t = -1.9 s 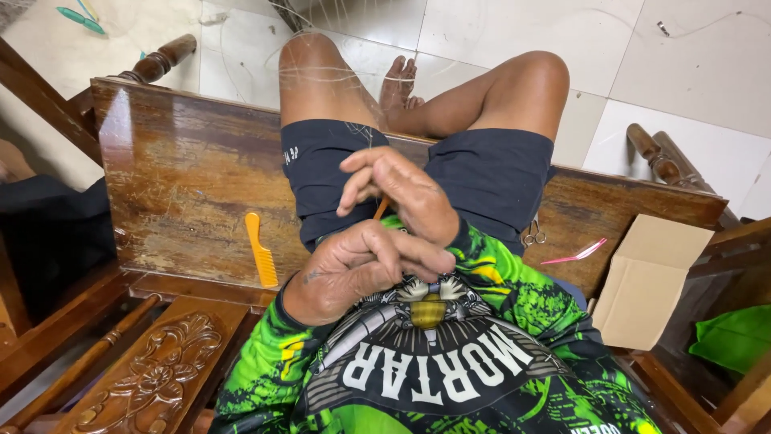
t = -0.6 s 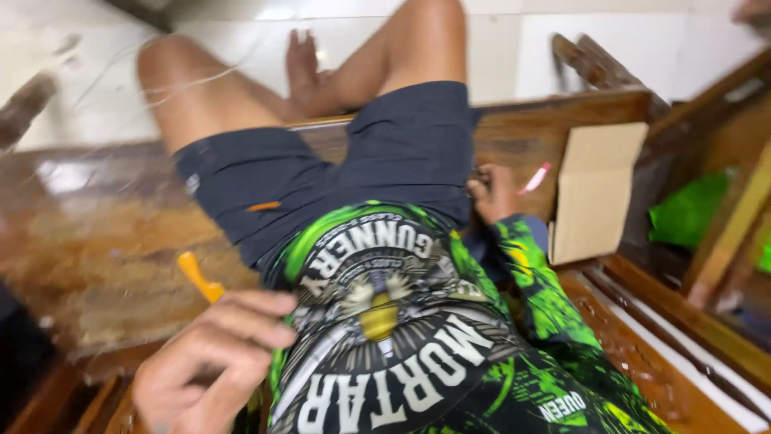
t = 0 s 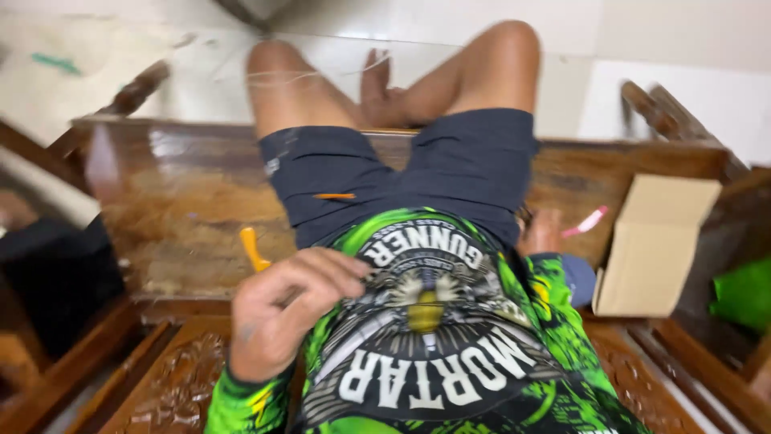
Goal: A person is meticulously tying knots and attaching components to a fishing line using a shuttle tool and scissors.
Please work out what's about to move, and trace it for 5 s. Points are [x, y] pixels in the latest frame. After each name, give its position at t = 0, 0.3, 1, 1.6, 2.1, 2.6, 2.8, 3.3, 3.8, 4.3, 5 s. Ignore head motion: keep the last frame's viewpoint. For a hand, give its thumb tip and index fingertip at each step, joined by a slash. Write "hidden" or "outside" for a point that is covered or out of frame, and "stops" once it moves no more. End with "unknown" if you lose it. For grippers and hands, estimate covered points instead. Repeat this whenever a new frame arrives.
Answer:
metal scissors: [524, 219] [528, 199] [489, 187] [441, 256] [322, 320] [322, 312] [319, 311] [293, 316] [306, 356] [296, 376] [282, 390]
orange netting shuttle: [336, 195] [336, 195] [336, 195] [336, 195] [280, 203] [282, 197] [302, 194] [296, 192] [296, 215] [287, 184] [273, 209]
clear fishing line netting: [307, 77] [237, 94] [199, 94] [201, 95] [192, 108] [203, 104] [201, 103] [208, 105] [187, 105] [131, 135] outside
left hand: [333, 291]/[338, 301] [293, 314]/[311, 316] [267, 302]/[287, 304] [250, 299]/[267, 302] [223, 313]/[235, 317] [226, 313]/[237, 321] [234, 310]/[246, 320] [232, 314]/[252, 314] [188, 342]/[201, 341] [125, 400]/[139, 395] outside
right hand: [521, 216]/[531, 212] [526, 213]/[538, 207] [500, 204]/[508, 200] [447, 313]/[423, 288] [369, 348]/[340, 330] [375, 336]/[362, 305] [372, 338]/[360, 304] [349, 346]/[331, 307] [363, 379]/[336, 347] [347, 402]/[317, 369] [340, 415]/[313, 378]

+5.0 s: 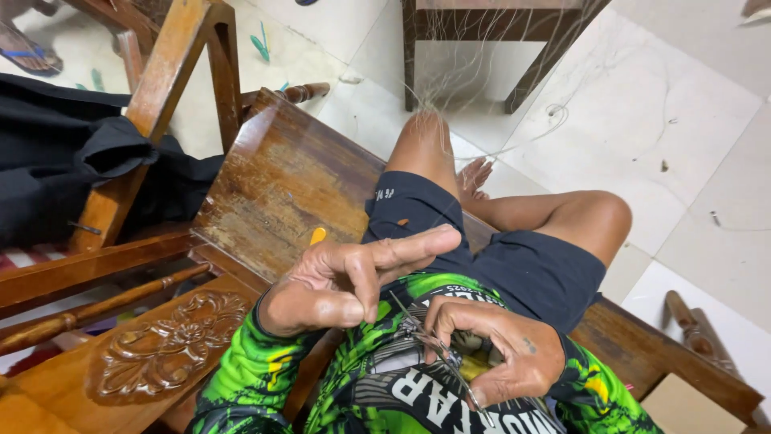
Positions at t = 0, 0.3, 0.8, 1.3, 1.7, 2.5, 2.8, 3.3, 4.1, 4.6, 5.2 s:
metal scissors: [429, 338] [437, 341] [420, 308] [417, 354] [503, 255] [576, 283] [540, 266] [517, 257] [440, 343] [417, 344] [391, 340]
orange netting shuttle: [402, 222] [387, 226] [422, 203] [415, 224] hidden hidden hidden [411, 247] hidden hidden [388, 215]
clear fishing line netting: [440, 102] [427, 101] [455, 106] [459, 107] [450, 103] [426, 110] [427, 112] [411, 120] [428, 112] [450, 107] [448, 106]
left hand: [360, 306]/[369, 317] [377, 312]/[381, 324] [349, 291]/[366, 305] [345, 293]/[357, 306] [356, 318]/[364, 324] [353, 289]/[362, 301] [360, 300]/[373, 313] [373, 324]/[384, 334] [296, 295]/[300, 301] [265, 313]/[284, 326] [309, 340]/[321, 354]
right hand: [472, 380]/[433, 349] [476, 380]/[442, 348] [456, 363]/[419, 327] [470, 388]/[432, 355] [506, 365]/[463, 287] [540, 363]/[496, 297] [517, 340]/[480, 276] [485, 317]/[475, 255] [480, 388]/[424, 362] [447, 391]/[404, 352] [444, 389]/[407, 371]

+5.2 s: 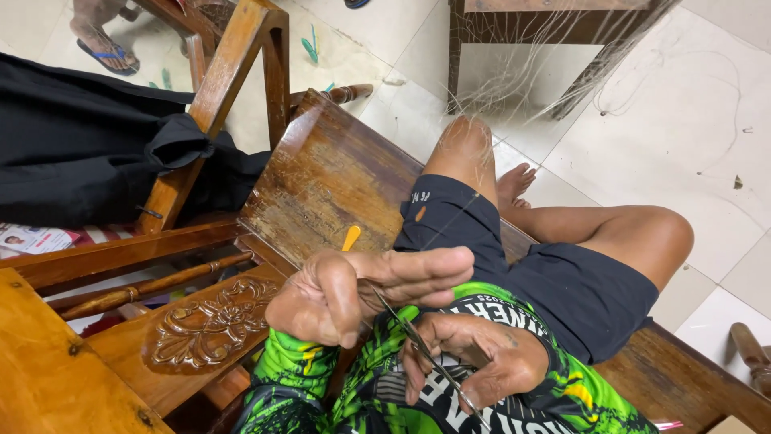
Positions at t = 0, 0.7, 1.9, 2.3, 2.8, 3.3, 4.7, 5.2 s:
metal scissors: [416, 339] [427, 352] [644, 389] [540, 379] [531, 363] [540, 364] [549, 368] [540, 369]
orange netting shuttle: [420, 213] hidden [508, 266] [518, 263] [530, 265] [531, 267] [588, 300] [588, 300]
clear fishing line netting: [488, 106] [484, 105] [539, 158] [541, 162] [541, 167] [562, 188] stops
left hand: [335, 328]/[346, 344] [354, 313]/[365, 328] [497, 294]/[502, 299] [495, 292]/[497, 302] [502, 294]/[503, 302] [515, 296]/[519, 304] [531, 320]/[532, 327] [535, 325]/[537, 329]
right hand: [466, 394]/[430, 371] [467, 399]/[429, 353] [590, 410]/[582, 361] [614, 414]/[548, 376] [559, 403]/[549, 375] [561, 406]/[550, 379] [561, 403]/[535, 333] [549, 407]/[540, 347]

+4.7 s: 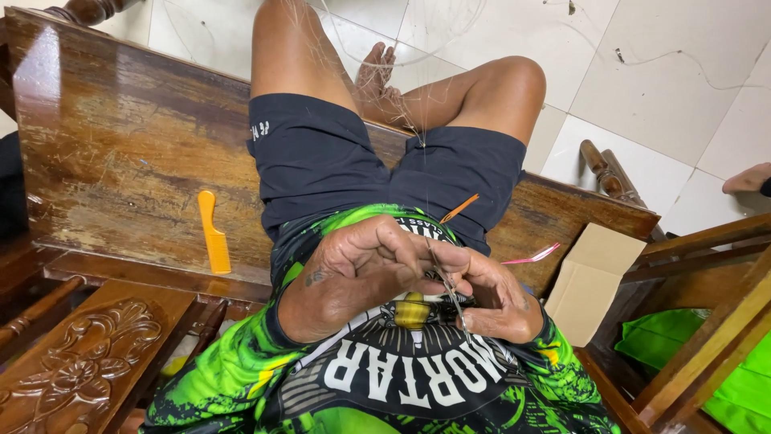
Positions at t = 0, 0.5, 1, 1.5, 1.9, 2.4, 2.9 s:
metal scissors: [447, 285] [441, 282] [441, 288] [438, 287] [435, 284] [433, 287] [492, 321]
clear fishing line netting: [392, 82] [398, 80] [400, 82] [395, 84] [395, 85] [397, 83] [388, 61]
left hand: [405, 274]/[410, 277] [414, 270]/[418, 273] [414, 273]/[418, 279] [402, 283]/[412, 282] [412, 285]/[412, 287] [399, 288]/[413, 293] [362, 229]/[373, 206]
right hand: [465, 316]/[426, 253] [457, 316]/[436, 260] [453, 310]/[460, 299] [461, 318]/[446, 297] [455, 320]/[458, 304] [454, 320]/[466, 311] [506, 364]/[471, 320]

